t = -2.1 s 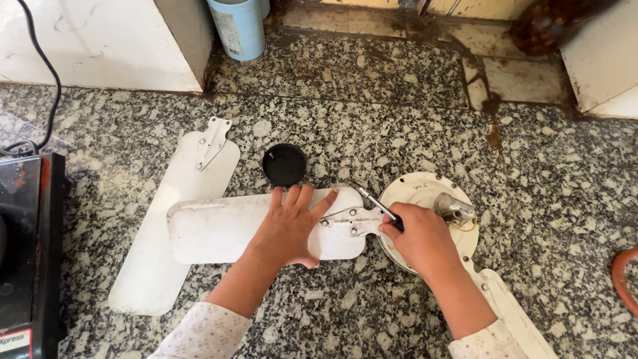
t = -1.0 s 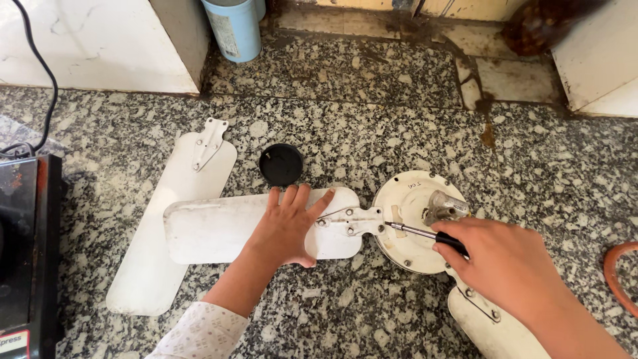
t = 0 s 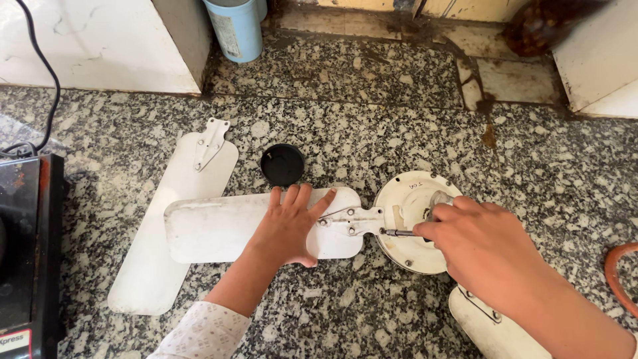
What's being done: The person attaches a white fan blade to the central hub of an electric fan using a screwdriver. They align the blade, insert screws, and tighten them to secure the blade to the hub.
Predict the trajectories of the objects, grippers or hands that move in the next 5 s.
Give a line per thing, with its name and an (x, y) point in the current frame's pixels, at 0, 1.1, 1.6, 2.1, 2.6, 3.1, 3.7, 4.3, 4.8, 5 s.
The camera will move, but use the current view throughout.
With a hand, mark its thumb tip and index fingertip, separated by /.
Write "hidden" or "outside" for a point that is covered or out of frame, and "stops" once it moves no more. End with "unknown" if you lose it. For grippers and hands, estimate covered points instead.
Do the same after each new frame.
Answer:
right hand: (460, 247)/(425, 234) (417, 241)/(417, 224) (411, 241)/(423, 230) (418, 239)/(432, 235) (414, 244)/(432, 232) (429, 244)/(421, 225) (398, 246)/(416, 215) (412, 249)/(426, 227) (418, 245)/(439, 226) (398, 254)/(404, 220)

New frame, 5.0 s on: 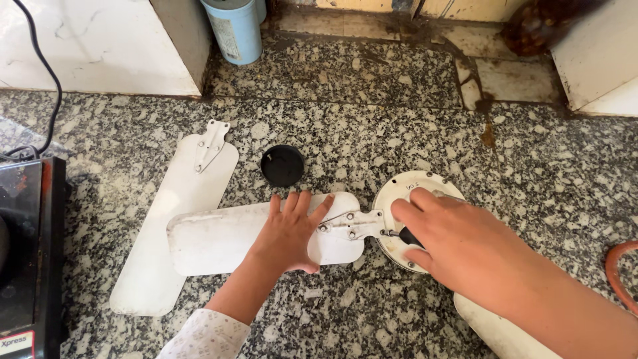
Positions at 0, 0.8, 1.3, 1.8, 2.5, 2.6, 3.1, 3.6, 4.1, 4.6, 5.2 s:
white fan blade with grimy edge: (261, 236) (262, 238) (261, 242) (261, 243) (261, 243) (261, 243) (262, 245) stops
right hand: (398, 257)/(404, 223) (400, 248)/(417, 217) (401, 251)/(399, 226) (434, 243)/(421, 221) (406, 242)/(424, 221) (418, 253)/(407, 219) (445, 238)/(426, 216) (407, 251)/(408, 214) (427, 254)/(429, 228) (416, 250)/(420, 230) (400, 233)/(408, 215)

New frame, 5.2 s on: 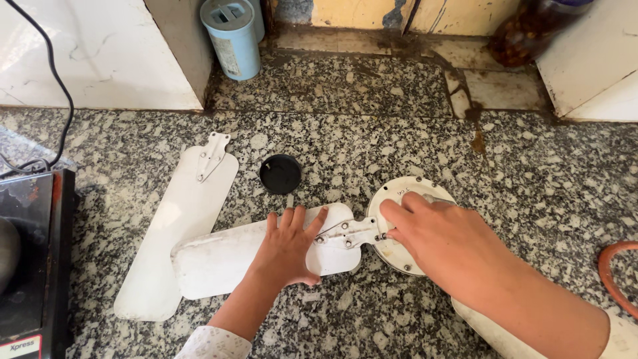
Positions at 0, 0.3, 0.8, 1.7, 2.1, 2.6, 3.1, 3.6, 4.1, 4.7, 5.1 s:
black-handled screwdriver: (386, 235) (397, 240) (399, 245) (392, 240) (389, 232) (393, 234) stops
left hand: (314, 288)/(323, 207) (315, 288)/(322, 207) (316, 288)/(322, 208) (362, 261)/(359, 203) (362, 245)/(361, 217) (360, 246)/(363, 217) (369, 250)/(366, 213) (368, 250)/(368, 214) (369, 249)/(368, 214) (368, 249)/(368, 215) (370, 258)/(367, 215)
right hand: (389, 235)/(396, 218) (393, 264)/(401, 238) (410, 257)/(405, 226) (421, 265)/(406, 245) (433, 264)/(412, 246) (398, 253)/(408, 230) (408, 251)/(406, 228) (414, 260)/(418, 234) (409, 260)/(422, 237) (398, 258)/(416, 237) (404, 260)/(418, 233)

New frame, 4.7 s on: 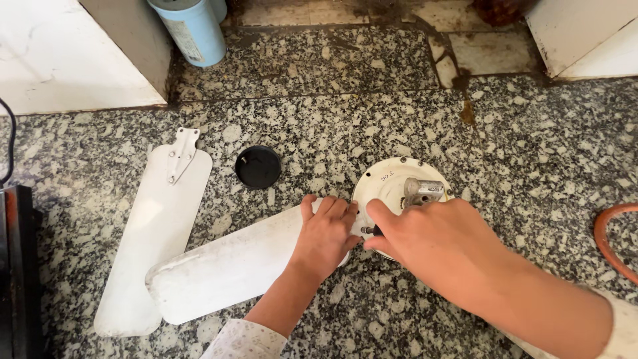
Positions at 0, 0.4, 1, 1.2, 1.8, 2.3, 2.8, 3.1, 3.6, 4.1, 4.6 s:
black-handled screwdriver: (376, 230) (378, 230) (377, 225) (365, 225) (373, 224) (378, 225) (382, 225) (401, 222) (363, 185) (353, 193) (391, 180)
white fan blade with grimy edge: (247, 262) (246, 262) (246, 236) (245, 239) (240, 240) (241, 237) (242, 237) (240, 249) stops
left hand: (357, 241)/(353, 205) (359, 250)/(353, 205) (344, 256)/(332, 182) (344, 255)/(331, 184) (342, 255)/(337, 188) (340, 256)/(344, 198) (341, 254)/(343, 198) (342, 256)/(345, 196) (309, 199)/(293, 170) (239, 170)/(244, 160) (231, 172)/(242, 156)
right hand: (385, 252)/(403, 227) (391, 255)/(405, 224) (397, 239)/(394, 220) (407, 232)/(400, 222) (410, 233)/(398, 223) (385, 236)/(406, 238) (392, 228)/(417, 235) (409, 233)/(423, 231) (377, 199)/(366, 192) (368, 204)/(356, 197) (407, 190)/(391, 185)

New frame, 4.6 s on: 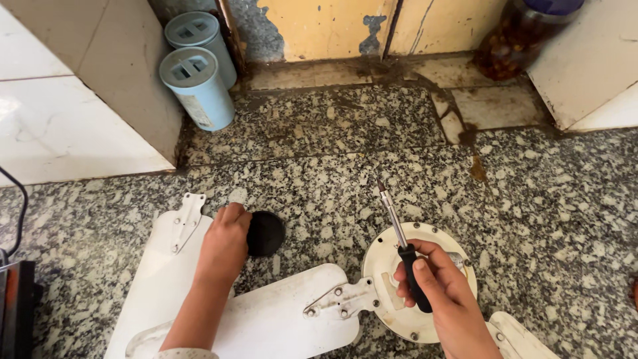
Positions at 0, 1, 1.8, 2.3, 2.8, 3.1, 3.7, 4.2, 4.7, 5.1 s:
black-handled screwdriver: (404, 246) (431, 306) (467, 358) (428, 295) (384, 287) (383, 286) (379, 300) (400, 285) (437, 295) (420, 301)
white fan blade with grimy edge: (254, 325) (254, 325) (254, 325) (254, 325) (250, 335) (251, 339) (252, 347) (243, 349) (244, 351) (244, 355)
small metal screw: hidden (410, 340) outside (383, 315) hidden hidden hidden (366, 286) (370, 287) (364, 297)
left hand: (239, 235)/(250, 218) (406, 347)/(411, 331) outside (378, 332)/(371, 300) (377, 320)/(363, 278) (376, 320)/(361, 285) (375, 322)/(362, 288) (367, 293)/(368, 273) (367, 292)/(372, 284) (370, 294)/(373, 284)
right hand: (421, 260)/(405, 250) (417, 344)/(412, 323) outside (400, 313)/(396, 306) (382, 295)/(383, 276) (383, 293)/(382, 274) (389, 312)/(379, 289) (386, 289)/(390, 276) (446, 322)/(441, 297) (460, 328)/(425, 293)

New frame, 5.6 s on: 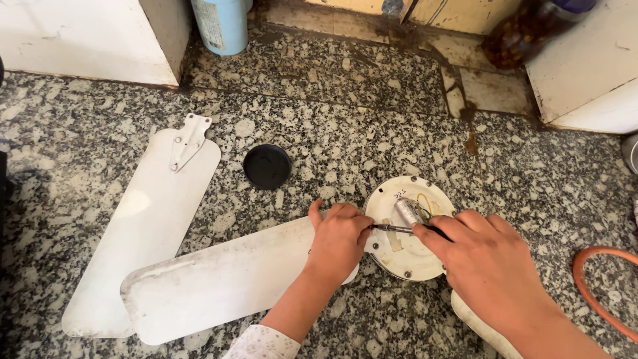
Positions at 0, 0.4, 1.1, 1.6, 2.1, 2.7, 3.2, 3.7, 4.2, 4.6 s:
black-handled screwdriver: (411, 230) (400, 228) (399, 227) (397, 221) (403, 219) (393, 212) (399, 220) (391, 219) (395, 219) (391, 223)
left hand: (365, 232)/(370, 226) (365, 231)/(370, 226) (373, 234)/(373, 227) (374, 233)/(380, 226) (378, 231)/(381, 224) stops
right hand: (453, 262)/(414, 225) (440, 248)/(410, 226) (400, 246)/(407, 210) (390, 239)/(407, 209) (378, 238)/(386, 186) (401, 236)/(423, 218) (387, 237)/(394, 192) (399, 233)/(406, 209) (412, 227)/(385, 203) (408, 236)/(396, 219)

